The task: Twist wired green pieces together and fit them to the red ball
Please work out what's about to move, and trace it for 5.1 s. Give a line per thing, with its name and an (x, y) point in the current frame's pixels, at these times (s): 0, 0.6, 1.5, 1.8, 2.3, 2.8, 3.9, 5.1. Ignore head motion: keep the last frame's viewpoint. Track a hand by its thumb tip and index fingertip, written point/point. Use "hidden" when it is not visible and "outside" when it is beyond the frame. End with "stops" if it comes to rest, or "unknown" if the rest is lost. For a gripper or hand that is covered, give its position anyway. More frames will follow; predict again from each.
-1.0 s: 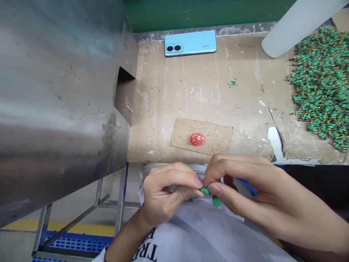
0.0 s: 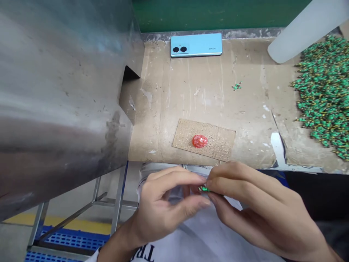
left hand: (212, 204)/(210, 186) (199, 191)/(205, 198) (197, 192)/(204, 194) (196, 190)/(200, 195) (198, 194)/(208, 189) (198, 194)/(203, 193) (191, 196)/(184, 203) (193, 194)/(200, 186)
right hand: (214, 197)/(206, 194) (213, 200)/(203, 197) (210, 200)/(201, 197) (207, 195)/(202, 196) (203, 199)/(199, 192) (201, 201)/(197, 200) (196, 196)/(189, 205) (195, 197)/(188, 202)

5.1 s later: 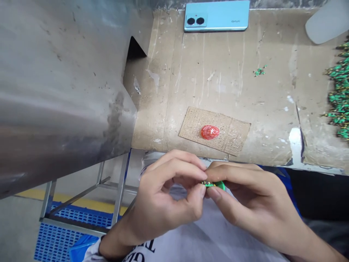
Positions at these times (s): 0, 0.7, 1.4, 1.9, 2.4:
small green wired piece with round base: (214, 185) (216, 189) (209, 188) (208, 184) (212, 192)
left hand: (202, 187)/(213, 179) (204, 189)/(209, 186) (202, 191)/(202, 188) (204, 188)/(212, 183) (208, 204)/(191, 197)
right hand: (204, 190)/(197, 195) (206, 195)/(197, 202) (202, 190)/(189, 202) (207, 182)/(208, 206) (206, 208)/(198, 207)

